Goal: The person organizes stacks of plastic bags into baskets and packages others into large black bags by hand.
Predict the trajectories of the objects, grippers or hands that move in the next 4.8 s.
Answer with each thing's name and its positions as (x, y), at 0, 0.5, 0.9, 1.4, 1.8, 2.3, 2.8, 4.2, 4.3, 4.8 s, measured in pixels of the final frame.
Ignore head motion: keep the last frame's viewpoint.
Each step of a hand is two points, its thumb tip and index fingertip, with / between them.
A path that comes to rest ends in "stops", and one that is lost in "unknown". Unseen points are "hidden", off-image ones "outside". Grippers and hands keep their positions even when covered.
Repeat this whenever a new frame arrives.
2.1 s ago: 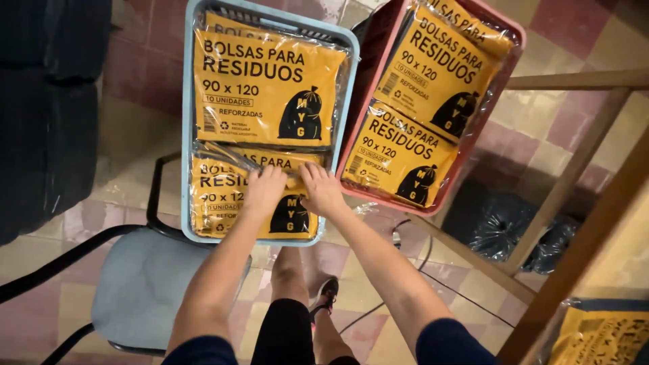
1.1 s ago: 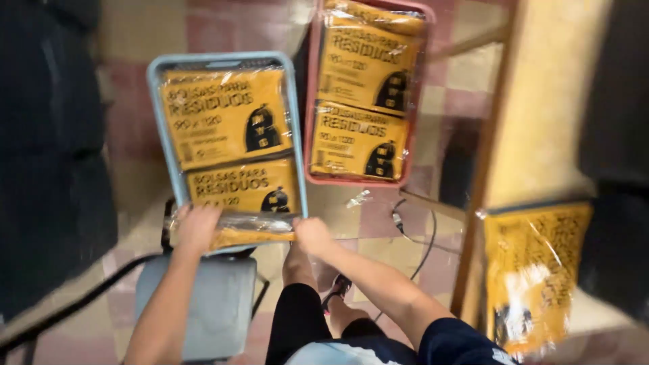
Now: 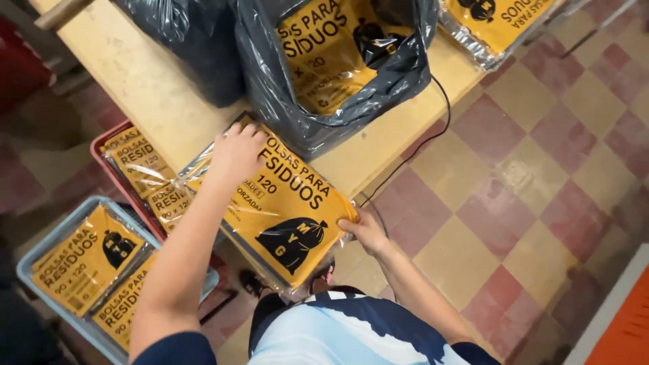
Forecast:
stack of yellow garbage bag packs: (274, 203) (273, 202) (268, 208) (268, 203) (270, 207) (281, 209) (262, 201) (242, 229) (187, 252) hidden
left hand: (261, 159)/(262, 141) (236, 172)/(221, 175) (230, 175)/(221, 174) (225, 169)/(218, 160) (230, 182)/(221, 171) (241, 177)/(230, 163) (228, 165)/(215, 145) (171, 243)/(171, 240) (137, 276)/(143, 269) (124, 339)/(116, 349)
right hand: (336, 223)/(338, 213) (357, 223)/(380, 218) (332, 248)/(330, 253) (340, 250)/(339, 252) (335, 239)/(335, 248) (326, 248)/(336, 250) (307, 236)/(317, 241) (254, 233)/(249, 195) (206, 254)/(198, 229) (118, 345)/(123, 335)

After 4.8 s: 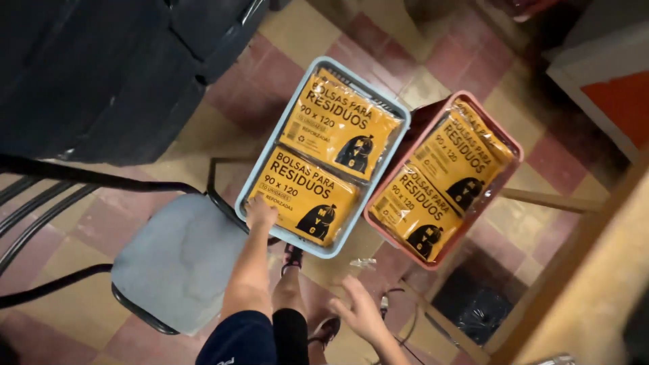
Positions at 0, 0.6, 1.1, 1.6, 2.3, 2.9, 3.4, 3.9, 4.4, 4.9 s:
yellow garbage bag pack: (304, 197) (309, 196) (312, 196) outside outside outside outside outside outside outside
left hand: (274, 206)/(258, 194) (274, 187)/(265, 188) (308, 199)/(302, 209) outside outside outside outside outside outside outside
right hand: (331, 298)/(330, 282) (340, 288)/(337, 280) (350, 295)/(349, 289) (416, 355)/(416, 329) outside outside outside outside outside outside

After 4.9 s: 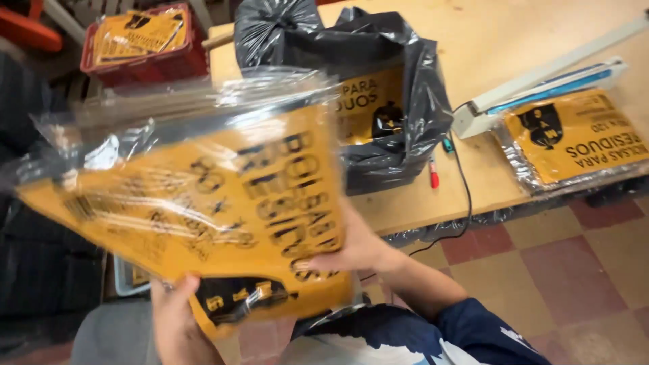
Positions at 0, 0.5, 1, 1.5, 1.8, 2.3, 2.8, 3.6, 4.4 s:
yellow garbage bag pack: (208, 208) (360, 154) (364, 133) (361, 123) (353, 104) (366, 98) (361, 105) (359, 88) (360, 97)
large open black plastic bag: (370, 106) (370, 106) (370, 106) (268, 105) (285, 83) (359, 87) (429, 72) (459, 4) (441, 27)
left hand: (195, 276)/(166, 241) (343, 108)/(333, 102) (327, 91)/(319, 101) (297, 193)/(290, 188) (312, 181)/(296, 173) (452, 127)/(447, 117) (429, 117)/(410, 118) (428, 118)/(418, 120) (422, 117)/(420, 84)
right hand: (303, 267)/(291, 202) (378, 180)/(387, 177) (387, 148)/(392, 153) (372, 131)/(384, 138) (342, 130)/(350, 135) (339, 175)/(352, 187) (409, 182)/(414, 170) (425, 67)/(425, 73) (449, 107)/(457, 119)

